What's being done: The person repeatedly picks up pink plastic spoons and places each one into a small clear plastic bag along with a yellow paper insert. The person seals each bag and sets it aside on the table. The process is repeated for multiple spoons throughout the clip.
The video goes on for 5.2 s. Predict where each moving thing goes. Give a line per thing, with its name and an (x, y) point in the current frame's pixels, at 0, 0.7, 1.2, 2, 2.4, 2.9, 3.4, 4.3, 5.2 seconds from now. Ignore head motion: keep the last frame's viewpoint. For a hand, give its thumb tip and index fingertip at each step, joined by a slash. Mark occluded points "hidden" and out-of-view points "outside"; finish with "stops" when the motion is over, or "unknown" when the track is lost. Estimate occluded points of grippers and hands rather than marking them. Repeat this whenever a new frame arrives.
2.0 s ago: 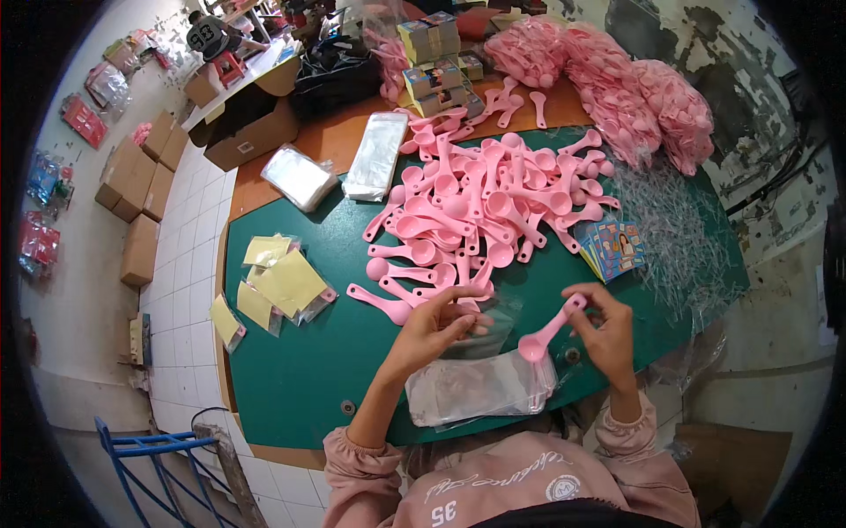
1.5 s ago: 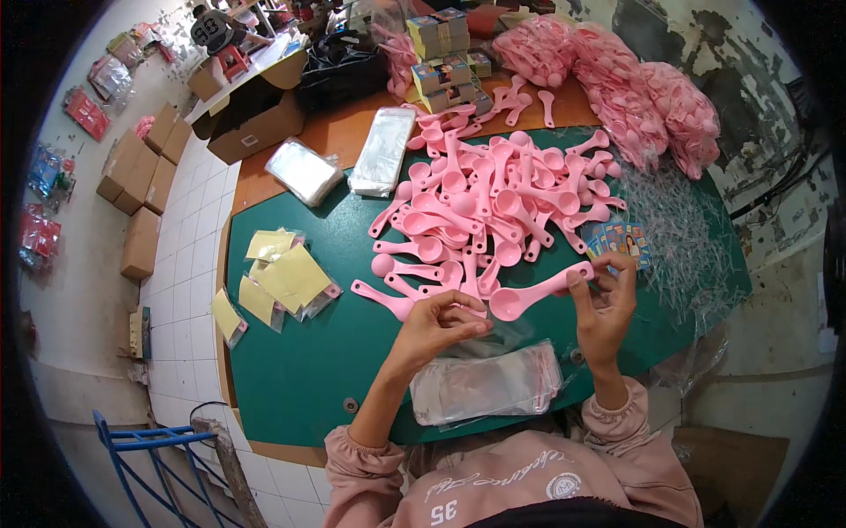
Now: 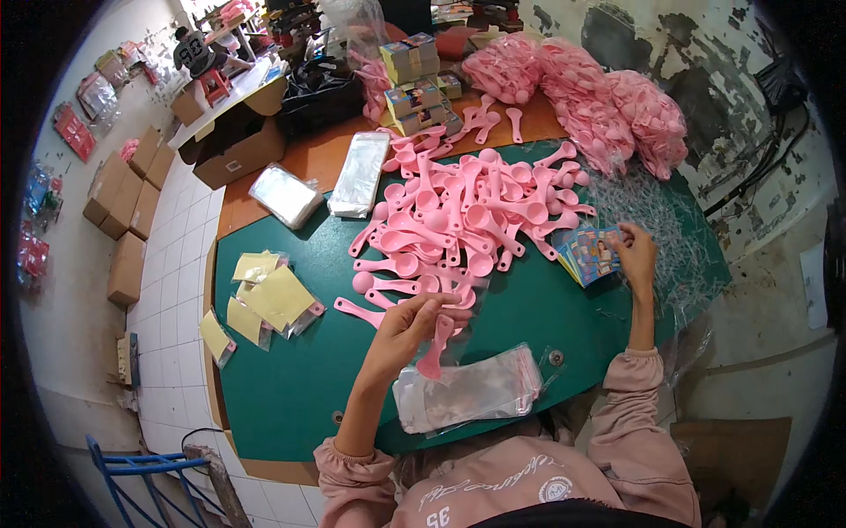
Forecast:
pink plastic spoon: (438, 346) (460, 347) (449, 365) (442, 373) (456, 383) (439, 329) (452, 298) hidden hidden
clear plastic bag: (447, 330) (470, 340) (461, 355) (459, 360) (461, 373) (446, 316) (455, 288) (439, 322) (441, 320)
yellow-backed picture card: (599, 252) (506, 314) (499, 335) (489, 345) (491, 339) (449, 307) (453, 282) (435, 308) (434, 308)
left hand: (434, 298)/(458, 299) (476, 318)/(484, 318) (481, 340)/(489, 300) (482, 346)/(493, 302) (484, 346)/(476, 286) (422, 320)/(422, 304) (425, 328)/(419, 284) (436, 365)/(406, 326) (430, 354)/(383, 313)
right hand: (613, 237)/(620, 229) (522, 298)/(526, 280) (508, 332)/(518, 312) (499, 338)/(512, 319) (497, 346)/(497, 330) (482, 302)/(473, 286) (490, 283)/(492, 279) (471, 376)/(458, 360) (526, 372)/(523, 358)

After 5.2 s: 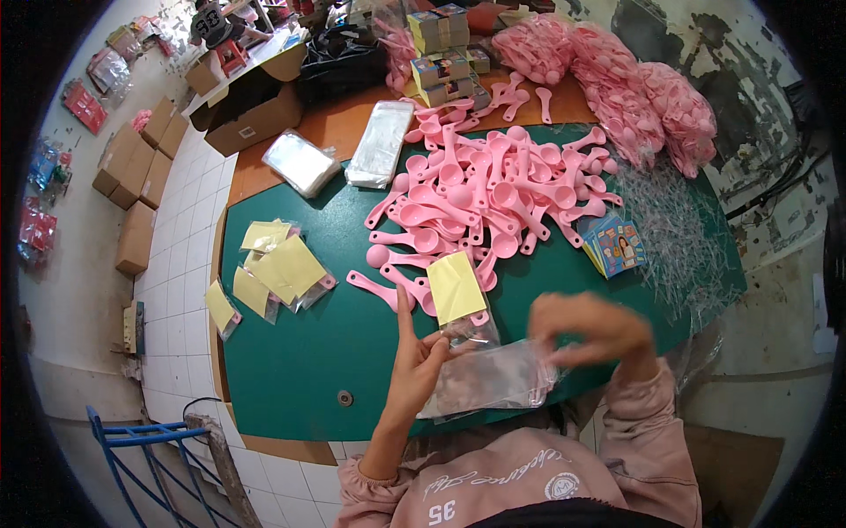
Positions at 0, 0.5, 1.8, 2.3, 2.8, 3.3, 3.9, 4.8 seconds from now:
pink plastic spoon: hidden (480, 324) (490, 333) (368, 305) (328, 279) stops
clear plastic bag: (461, 301) (461, 305) (465, 302) (332, 282) (303, 265) stops
yellow-backed picture card: (456, 288) (455, 291) (464, 297) (328, 276) (300, 261) stops
pink plastic spoon: hidden hidden hidden hidden (548, 274) (601, 321) (570, 329) (533, 309)
clear plastic bag: hidden hidden hidden hidden (503, 375) (490, 371) (490, 355) (483, 336)
left hand: (447, 337)/(400, 289) (449, 342)/(433, 302) (461, 339)/(450, 331) (331, 320)/(309, 291) (481, 358)/(482, 344) (513, 350)/(507, 335) (509, 336)/(512, 309) (494, 325)/(497, 288)
right hand: (550, 367)/(547, 352) (506, 353)/(500, 318) (497, 312)/(497, 303) (500, 287)/(486, 268) (557, 266)/(555, 249) (632, 314)/(632, 302) (593, 316)/(596, 308) (563, 292)/(569, 278)

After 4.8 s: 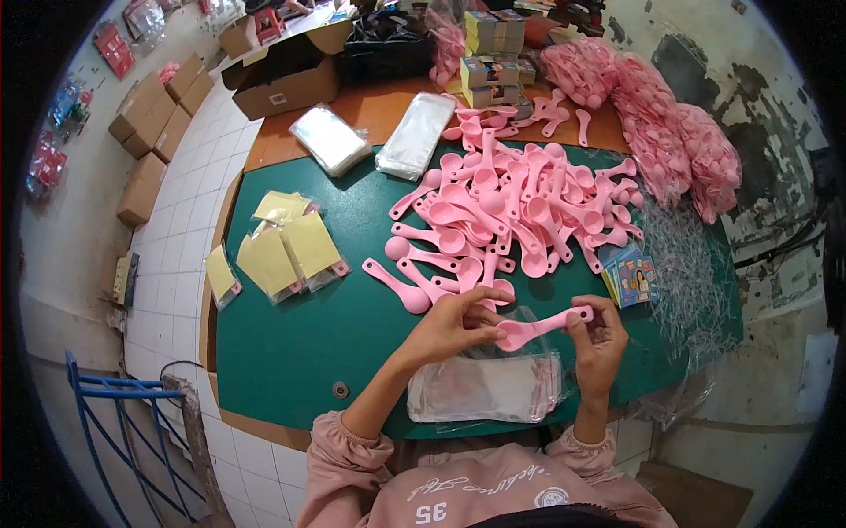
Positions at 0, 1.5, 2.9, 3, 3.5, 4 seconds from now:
pink plastic spoon: (542, 326) (457, 356) (490, 331) (492, 329) (492, 337) (489, 336)
clear plastic bag: (489, 346) (466, 347) (485, 305) (481, 306) (479, 314) (478, 316)
yellow-backed picture card: (636, 280) (554, 303) (484, 287) (480, 288) (479, 297) (475, 296)
thin clear adhesive backing strip: hidden hidden hidden hidden (469, 370) (599, 329)
left hand: (501, 336)/(508, 300) (490, 309)/(503, 318) (464, 344)/(446, 308) (461, 356)/(437, 312) (452, 371)/(431, 319) (455, 363)/(471, 335)
right hand: (574, 313)/(580, 300) (582, 298)/(585, 287) (493, 374)/(487, 345) (489, 389)/(483, 361) (472, 393)/(475, 379) (617, 329)/(620, 317)

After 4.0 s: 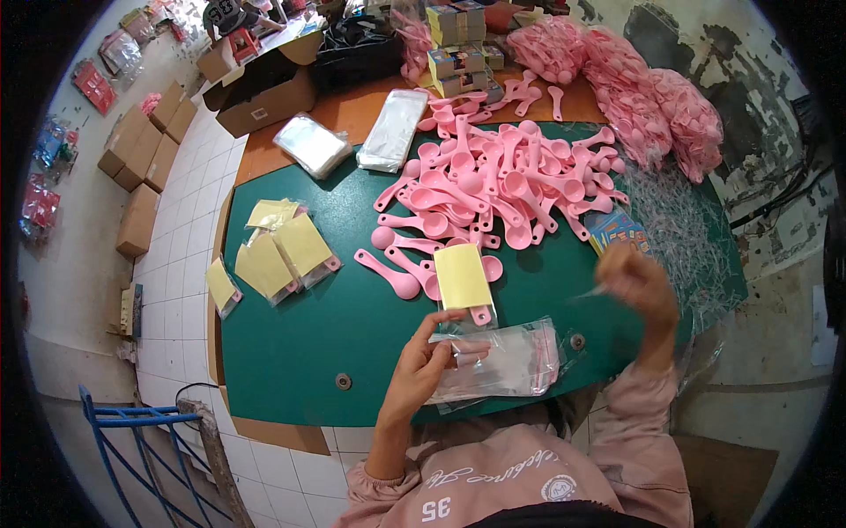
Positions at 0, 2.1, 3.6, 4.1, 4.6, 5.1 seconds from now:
pink plastic spoon: (480, 314) (479, 332) (327, 268) stops
clear plastic bag: (465, 294) (457, 305) (301, 256) stops
yellow-backed picture card: (461, 276) (453, 297) (297, 251) stops
pink plastic spoon: hidden hidden (546, 331) (549, 293) (542, 304) (541, 309)
left hand: (449, 344)/(462, 315) (441, 340)/(429, 330) (486, 333)/(480, 327) (477, 332)/(468, 316) (489, 337)/(489, 337) (487, 340)/(483, 335)
right hand: (606, 291)/(608, 278) (489, 324)/(495, 318) (577, 303)/(582, 300) (595, 280)/(598, 275) (587, 283)/(592, 277) (588, 289)/(594, 281)

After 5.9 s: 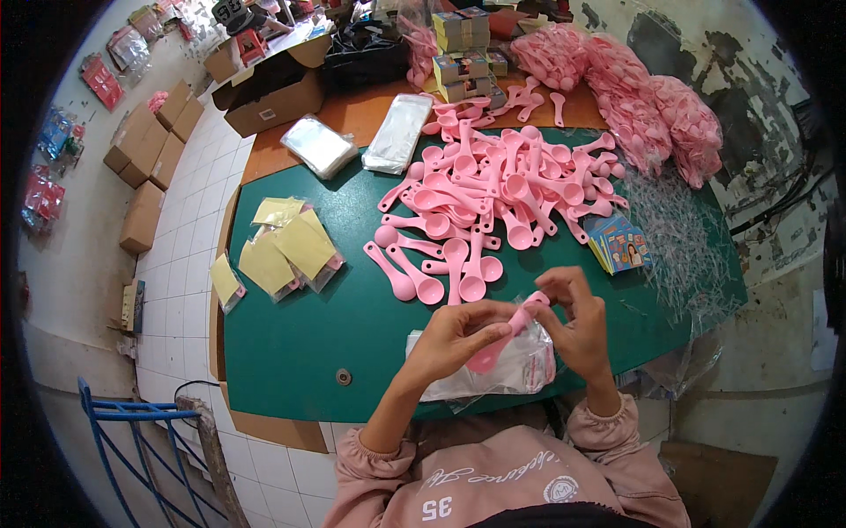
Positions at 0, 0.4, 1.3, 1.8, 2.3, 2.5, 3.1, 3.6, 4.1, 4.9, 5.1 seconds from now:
pink plastic spoon: (506, 334) (480, 314) (453, 304) (453, 304) (464, 320) (471, 318) (488, 297) (501, 277) (487, 294) (487, 307) (488, 308)
clear plastic bag: (496, 346) (498, 313) (469, 288) (469, 288) (479, 305) (482, 305) (496, 284) (489, 267) (471, 274) (467, 291) (465, 295)
yellow-backed picture card: (627, 251) (627, 251) (572, 219) (517, 232) (495, 293) (493, 296) (486, 277) (473, 247) (467, 260) (465, 274) (460, 279)
yellow-backed picture card: hidden hidden hidden (575, 257) (623, 286) stops
left hand: (502, 320)/(512, 314) (495, 274)/(511, 286) (462, 263)/(482, 262) (465, 253)/(478, 267) (488, 291)/(496, 248) (494, 301)/(492, 236) (456, 310)/(464, 230) (460, 308)/(436, 268) (460, 335)/(439, 294) (459, 334)/(480, 328) (460, 339)/(481, 334)
right hand: (533, 302)/(545, 285) (560, 326)/(512, 304) (609, 211)/(612, 206) (558, 226)/(553, 206) (513, 284)/(509, 267) (506, 302)/(500, 286) (520, 285)/(516, 267) (507, 287)/(507, 259) (482, 349)/(480, 333) (692, 238)/(692, 220) (541, 327)/(540, 289)

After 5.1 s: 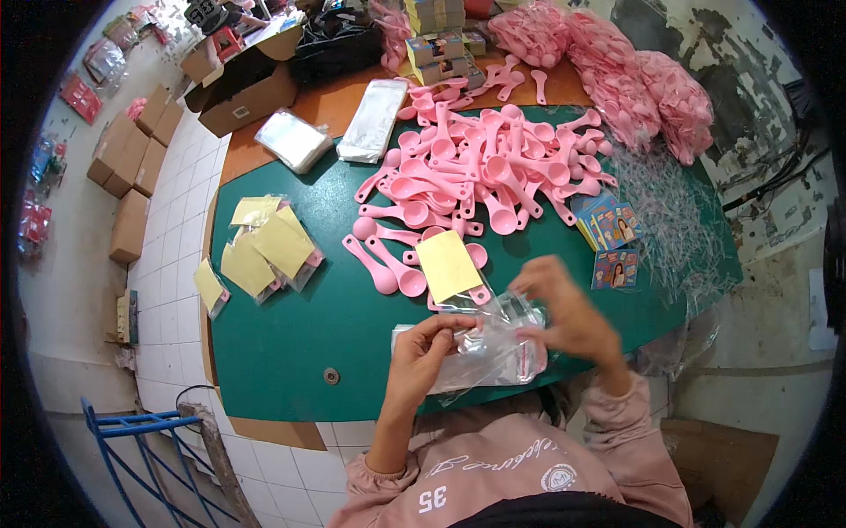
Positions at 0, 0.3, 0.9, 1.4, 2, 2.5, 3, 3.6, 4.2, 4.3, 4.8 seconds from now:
pink plastic spoon: (478, 294) (489, 304) (483, 309) (470, 307) (261, 233) hidden hidden hidden hidden hidden hidden
clear plastic bag: (455, 281) (463, 284) (456, 279) (444, 277) (247, 219) hidden hidden hidden hidden hidden hidden
yellow-backed picture card: (448, 265) (459, 269) (453, 273) (441, 270) (244, 208) hidden hidden hidden hidden hidden hidden
pink plastic spoon: hidden hidden hidden hidden hidden hidden hidden (487, 227) (552, 332) (549, 332) (550, 297)
clear plastic bag: (492, 346) (492, 346) (492, 346) (492, 346) (492, 346) (492, 346) (492, 346) (491, 340) (493, 336) (492, 334) (482, 292)
pile of yellow spoon packets: (249, 255) (249, 255) (249, 255) (249, 255) (226, 228) hidden hidden hidden hidden hidden hidden
left hand: (451, 327)/(473, 321) (454, 340)/(465, 331) (454, 322)/(440, 312) (431, 314)/(428, 284) (264, 253)/(246, 220) (194, 244)/(171, 246) (468, 317)/(446, 301) (510, 321)/(500, 293) (499, 314)/(508, 292) (496, 312)/(500, 292) (481, 289)/(483, 263)
right hand: (535, 312)/(532, 274) (498, 320)/(499, 306) (489, 300)/(496, 295) (489, 303)/(483, 277) (526, 319)/(522, 303) (534, 325)/(531, 309) (510, 273)/(500, 259) (530, 240)/(514, 224) (574, 307)/(576, 304) (576, 309)/(580, 305) (580, 281)/(583, 273)

